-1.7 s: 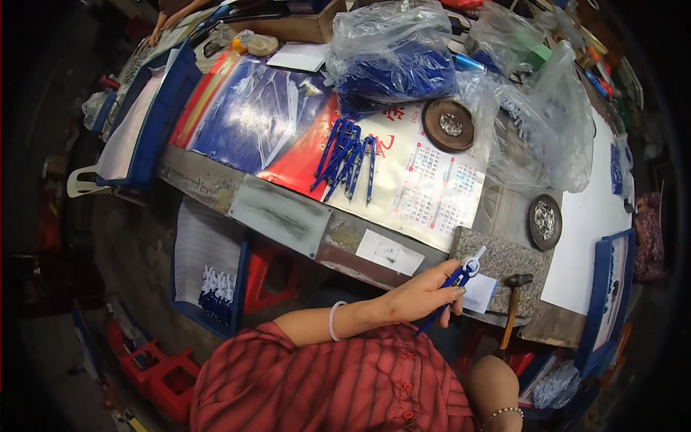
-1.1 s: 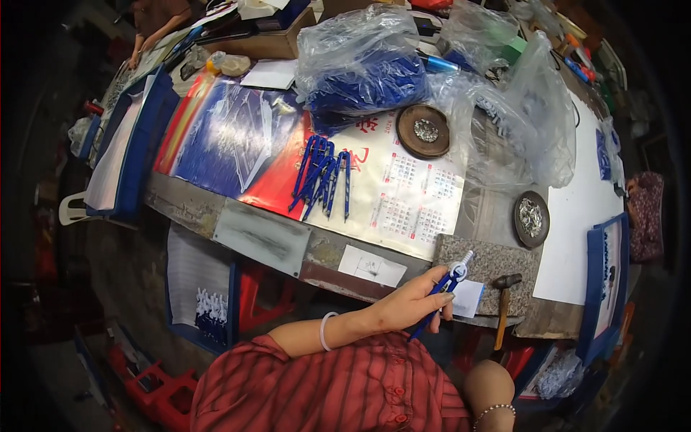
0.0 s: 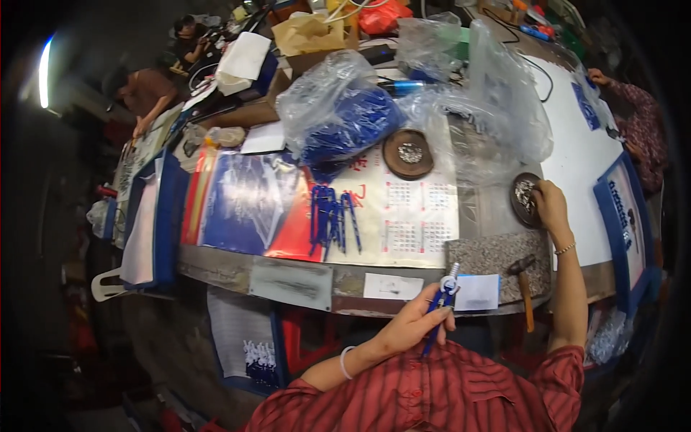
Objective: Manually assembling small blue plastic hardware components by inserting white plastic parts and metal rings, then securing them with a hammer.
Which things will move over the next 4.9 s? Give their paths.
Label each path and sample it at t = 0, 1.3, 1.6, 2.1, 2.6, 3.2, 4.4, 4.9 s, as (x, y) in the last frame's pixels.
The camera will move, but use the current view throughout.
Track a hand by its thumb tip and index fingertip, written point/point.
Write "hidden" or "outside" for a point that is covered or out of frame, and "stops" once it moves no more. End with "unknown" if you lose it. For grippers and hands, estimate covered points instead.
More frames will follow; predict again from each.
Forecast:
blue drawing compass with white head: (442, 306) hidden (440, 309) (442, 309) (441, 309) (455, 315) (460, 318) (462, 317)
wooden-handled hammer: (525, 288) (525, 288) (525, 288) (525, 288) (525, 288) (525, 288) (516, 310) (488, 327)
small metal fastener: hidden (477, 289) (474, 292) (459, 295) (452, 297) hidden hidden hidden
right hand: (538, 191)/(539, 189) (483, 289)/(478, 282) (482, 287)/(481, 287) (465, 297)/(464, 295) (459, 300)/(463, 299) (467, 311)/(477, 294) (510, 325)/(521, 299) (486, 345)/(491, 315)

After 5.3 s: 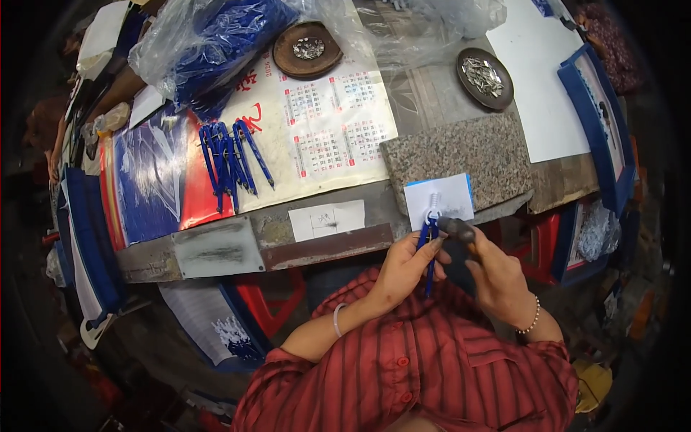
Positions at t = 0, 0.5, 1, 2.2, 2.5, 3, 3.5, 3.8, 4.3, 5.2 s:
blue drawing compass with white head: (430, 238) (426, 240) (425, 238) (392, 239) (387, 243) (358, 253) (308, 282) (255, 310) (227, 341) hidden
wooden-handled hammer: (471, 245) (462, 256) (454, 240) (504, 187) stops
left hand: (435, 240)/(444, 239) (435, 243)/(444, 245) (435, 242)/(441, 247) (385, 272)/(388, 249) (382, 278)/(383, 258) (350, 289)/(345, 268) (307, 306)/(297, 290) (257, 324)/(246, 317) (236, 354)/(231, 352) (210, 294)/(203, 282)
right hand: (473, 266)/(473, 230) (463, 267)/(455, 229) (460, 260)/(454, 221) (404, 279)/(397, 274) (401, 284)/(394, 278) (365, 299)/(358, 289) (323, 317)/(318, 309) (312, 326)/(305, 315) (310, 336)/(306, 327) (323, 329)/(319, 317)

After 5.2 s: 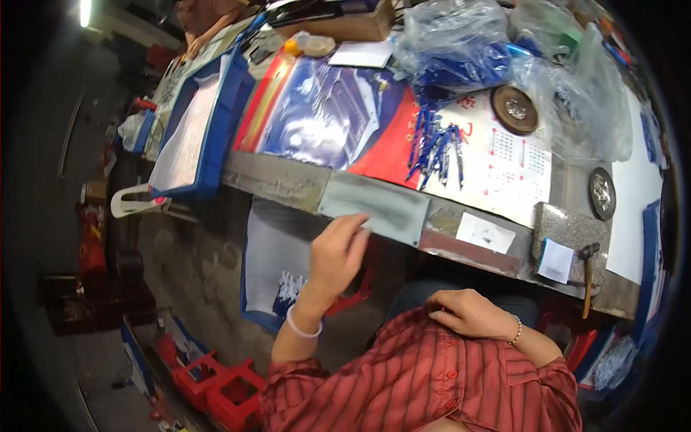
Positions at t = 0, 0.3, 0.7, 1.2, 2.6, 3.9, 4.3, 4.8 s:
blue drawing compass body: hidden hidden hidden (417, 126) (520, 248) (525, 225) (514, 236) (489, 243)
left hand: (358, 236)/(359, 222) (420, 158)/(426, 141) (415, 159)/(414, 135) (428, 153)/(424, 124) (510, 261)/(515, 239) (530, 223)/(537, 218) (521, 236)/(525, 219) (495, 248)/(499, 230)
right hand: (435, 319)/(434, 308) (474, 315)/(473, 303) (473, 310)/(471, 298) (479, 298)/(477, 287) (526, 260)/(518, 253) (551, 256)/(546, 241) (579, 141)/(576, 134) (540, 85)/(540, 83)

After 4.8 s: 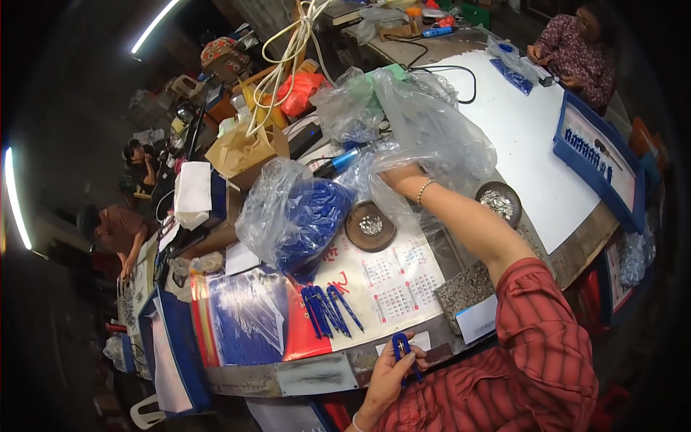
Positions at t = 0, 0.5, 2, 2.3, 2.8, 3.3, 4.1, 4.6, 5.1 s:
blue drawing compass body: (405, 354) (403, 356) (455, 372) (455, 371) (458, 367) (458, 363) (456, 355) (444, 357) (446, 356)
white plastic compass head: hidden hidden (455, 350) (457, 345) (462, 344) (462, 340) (457, 330) (445, 332) (447, 331)
left hand: (411, 356)/(410, 336) (409, 356)/(410, 338) (460, 373)/(464, 348) (460, 371)/(464, 346) (463, 368)/(468, 346) (464, 366)/(468, 342) (462, 356)/(464, 327) (455, 357)/(452, 330) (455, 356)/(453, 329)
right hand: (380, 167)/(381, 163) (390, 179)/(391, 176) (459, 339)/(450, 340) (463, 333)/(453, 333) (470, 331)/(461, 334) (470, 327)/(460, 331) (520, 243)/(515, 239) (494, 203)/(492, 200) (495, 195)/(498, 192)

